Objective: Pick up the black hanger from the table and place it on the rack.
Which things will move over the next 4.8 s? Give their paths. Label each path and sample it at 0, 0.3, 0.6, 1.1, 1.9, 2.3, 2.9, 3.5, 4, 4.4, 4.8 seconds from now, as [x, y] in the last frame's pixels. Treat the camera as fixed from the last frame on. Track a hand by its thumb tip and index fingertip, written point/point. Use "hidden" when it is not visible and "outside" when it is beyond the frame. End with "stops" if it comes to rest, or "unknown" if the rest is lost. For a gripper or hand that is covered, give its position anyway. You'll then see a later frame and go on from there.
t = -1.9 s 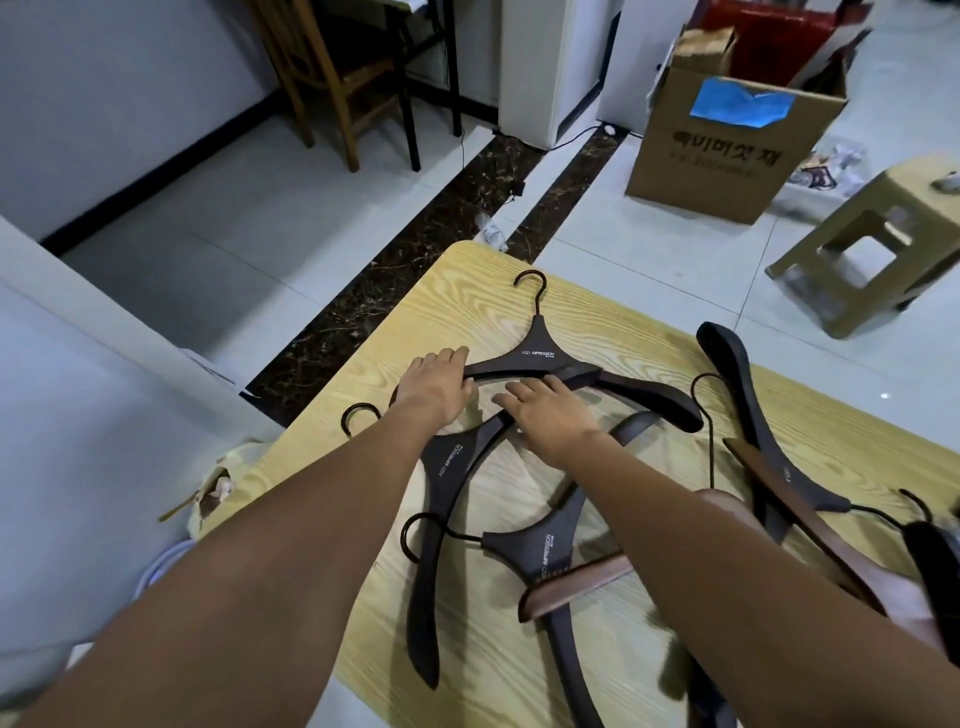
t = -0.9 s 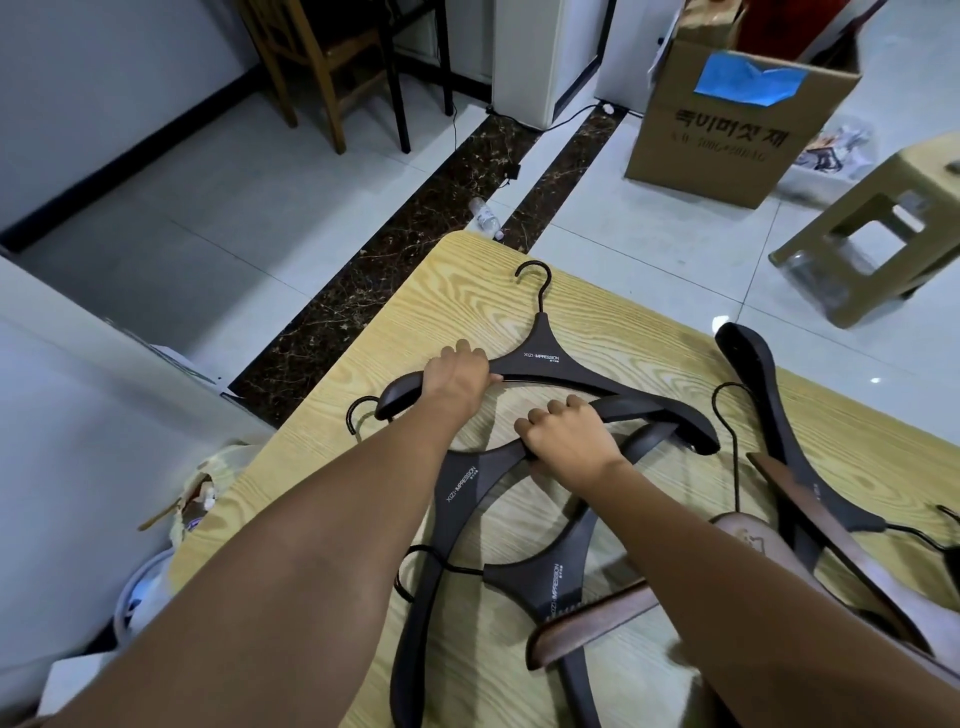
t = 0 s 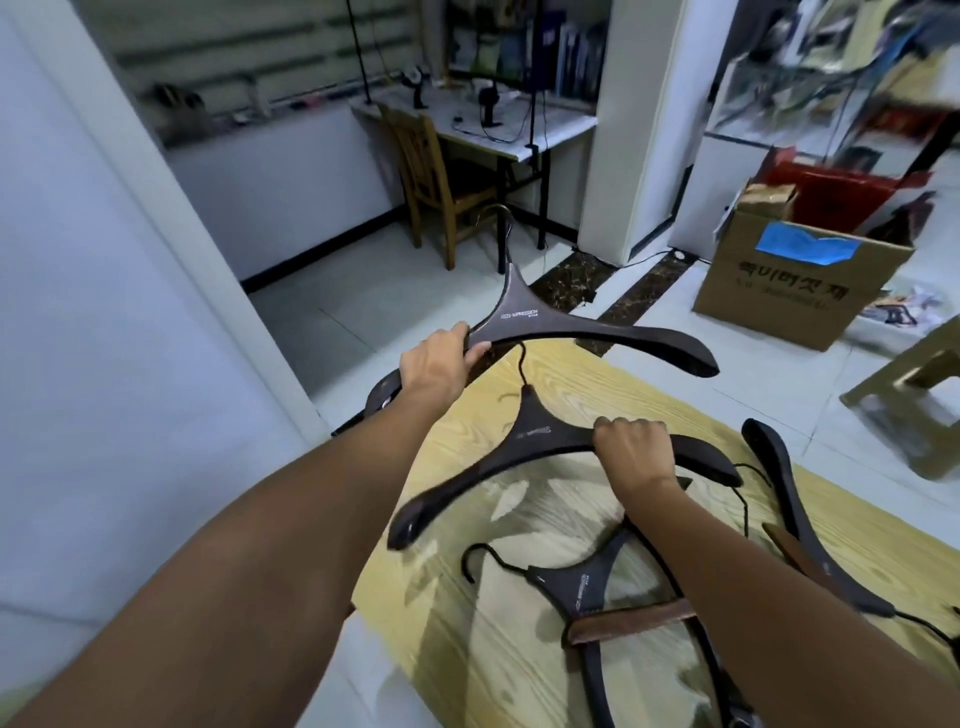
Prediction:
black hanger with white logo: [519, 312] [491, 293] [450, 314] outside hidden hidden hidden hidden hidden hidden hidden
black hanger with white logo: [537, 431] [512, 437] [478, 469] outside hidden hidden hidden hidden hidden hidden hidden
left hand: [484, 336]/[457, 341] [451, 321]/[422, 331] [401, 347]/[360, 352] outside unknown
right hand: [624, 444]/[613, 435] [585, 440]/[595, 436] [523, 480]/[575, 453] outside/[416, 648] unknown

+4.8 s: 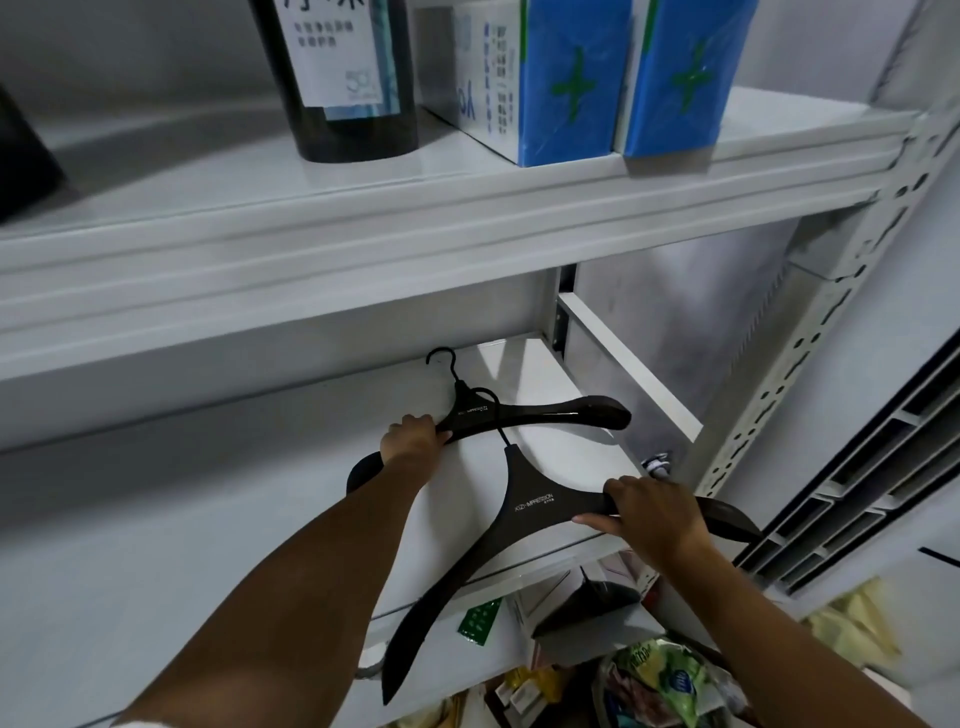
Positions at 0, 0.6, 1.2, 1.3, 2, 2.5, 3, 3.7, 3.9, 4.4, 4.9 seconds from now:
black hanger with white logo: [470, 410] [484, 408] [499, 409] [498, 407] [500, 426] [500, 426] [500, 426] [500, 426] [500, 426] [500, 426] hidden
black hanger with white logo: [531, 498] [483, 457] [482, 446] [483, 446] [476, 447] [476, 445] [488, 446] [478, 520] [478, 520] [478, 520] hidden
left hand: [445, 428]/[421, 426] [438, 406]/[419, 393] [442, 445]/[415, 421] [449, 445]/[418, 423] [453, 449]/[419, 429] [453, 449]/[420, 429] [472, 422]/[441, 394] [556, 382]/[549, 326] [611, 414]/[604, 350] outside unknown
right hand: [584, 512]/[610, 502] [531, 478]/[579, 466] [524, 454]/[559, 445] [525, 454]/[560, 443] [519, 451]/[548, 440] [526, 450]/[545, 437] [520, 426]/[529, 389] [615, 390]/[625, 335] [673, 434]/[689, 371] outside unknown

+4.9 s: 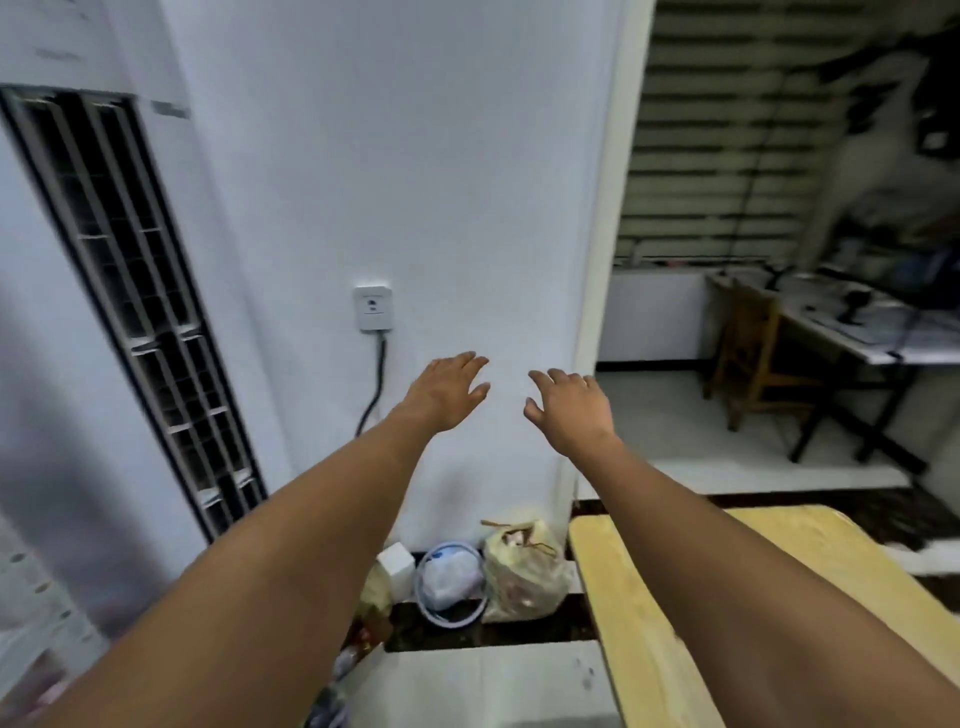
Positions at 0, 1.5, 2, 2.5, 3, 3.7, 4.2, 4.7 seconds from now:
black hanger with white logo: hidden [793, 723] [793, 723] [793, 723] [783, 716] [749, 647] [688, 533] [695, 473]
brown wooden hanger: hidden outside outside outside outside outside [924, 724] [771, 634]
left hand: [487, 381]/[483, 354] [792, 594]/[804, 560] [860, 709]/[850, 661] outside outside [742, 689]/[711, 689] [673, 571]/[648, 574] [671, 500]/[650, 502]
right hand: [529, 396]/[536, 370] [916, 688]/[946, 664] outside outside outside outside/[908, 713] [879, 708]/[828, 658] [739, 649]/[709, 619]

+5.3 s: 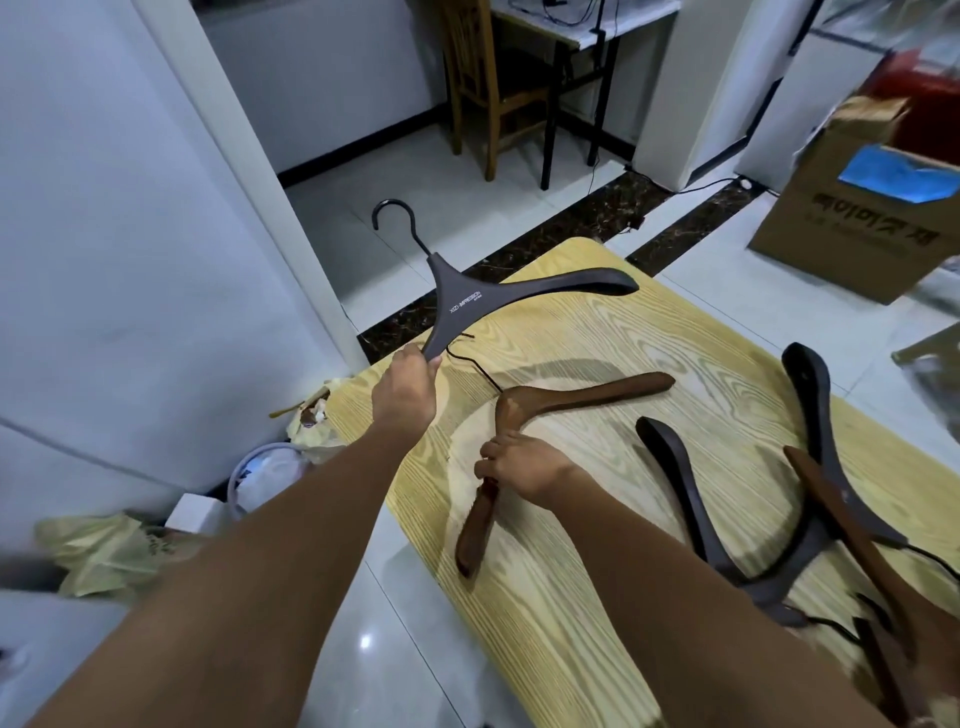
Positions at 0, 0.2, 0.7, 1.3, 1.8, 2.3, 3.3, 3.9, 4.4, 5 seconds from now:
black hanger with white logo: [462, 297] [472, 304] [594, 329] [672, 347] [680, 348] [683, 344] [676, 256] [678, 223] [677, 251] [693, 234]
black hanger with white logo: [840, 501] [840, 501] [840, 501] [840, 501] [842, 508] [807, 469] [796, 402] [892, 422] [888, 423] [731, 411]
brown wooden hanger: [518, 405] [512, 406] [532, 436] stops
left hand: [435, 351]/[418, 361] [446, 357]/[428, 365] [565, 386]/[539, 387] [648, 399]/[615, 399] [659, 394]/[627, 393] [661, 388]/[629, 386] [649, 327]/[616, 335] [646, 303]/[603, 308] [644, 323]/[603, 327] [655, 303]/[607, 306]
right hand: [495, 466]/[477, 462] [509, 477]/[494, 459] [663, 531]/[655, 489] [823, 533]/[827, 509] [795, 540]/[823, 533] [792, 552]/[836, 511] [851, 498]/[853, 460] [933, 508]/outside [843, 511]/[906, 500] [778, 456]/[818, 454]

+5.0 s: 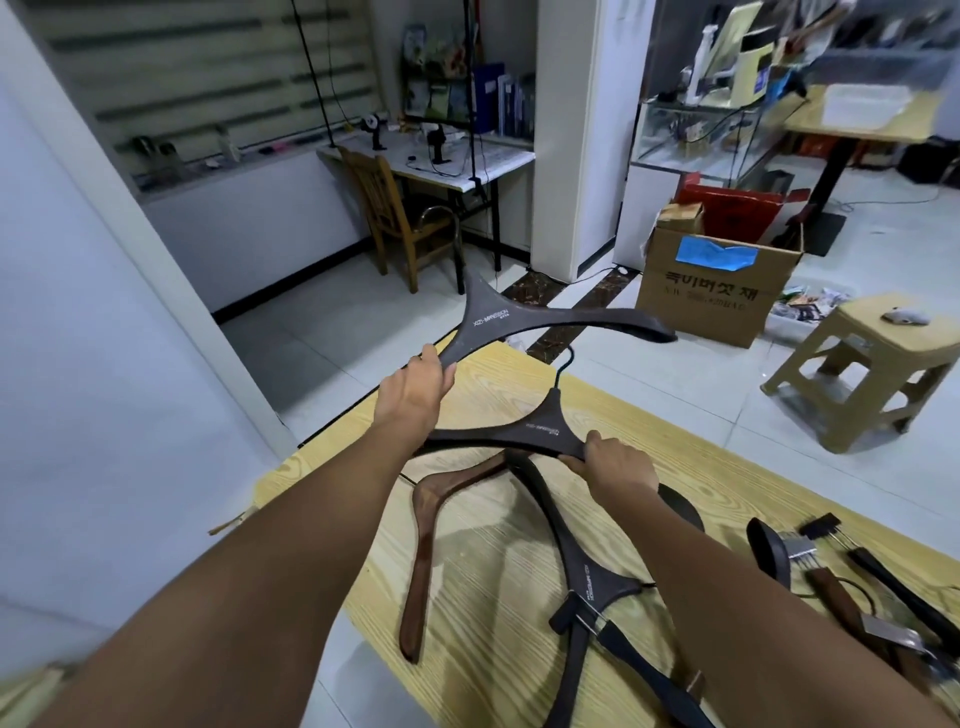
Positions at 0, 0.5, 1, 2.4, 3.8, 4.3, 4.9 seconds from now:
black hanger with white logo: [489, 315] [384, 321] [63, 546] hidden hidden hidden hidden
black hanger with white logo: [546, 429] [445, 456] [277, 609] hidden hidden hidden hidden
left hand: [449, 359]/[426, 367] [339, 378]/[309, 386] [37, 614]/outside unknown
right hand: [564, 450]/[597, 446] [469, 479]/[508, 464] [315, 635]/[359, 576] unknown

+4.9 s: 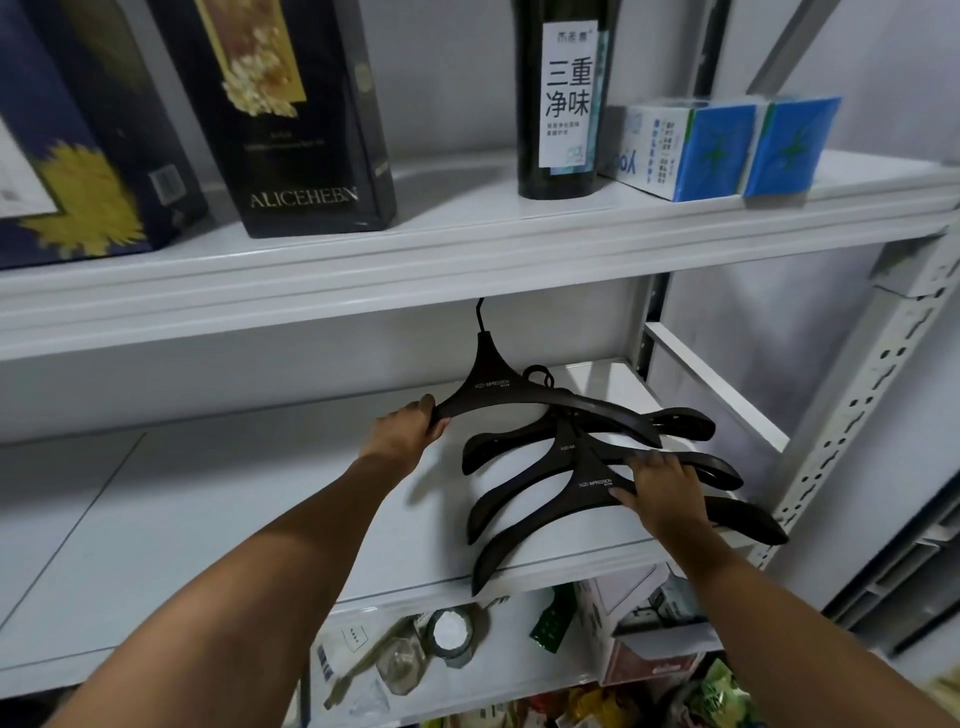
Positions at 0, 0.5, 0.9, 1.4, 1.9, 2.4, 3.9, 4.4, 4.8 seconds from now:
black hanger with white logo: [492, 380] [349, 397] [289, 414] [308, 418] [305, 426] [308, 438] [317, 493] hidden hidden
left hand: [444, 414]/[422, 411] [312, 436]/[290, 447] [254, 453]/[236, 463] [278, 446]/[264, 450] [298, 455]/[292, 457] [309, 455]/[299, 451] [834, 576]/[851, 504] outside unknown
right hand: [611, 484]/[631, 455] [551, 408]/[555, 385] [454, 420]/[451, 400] [402, 421]/[396, 392] [404, 437]/[403, 415] [408, 435]/[408, 409] outside unknown

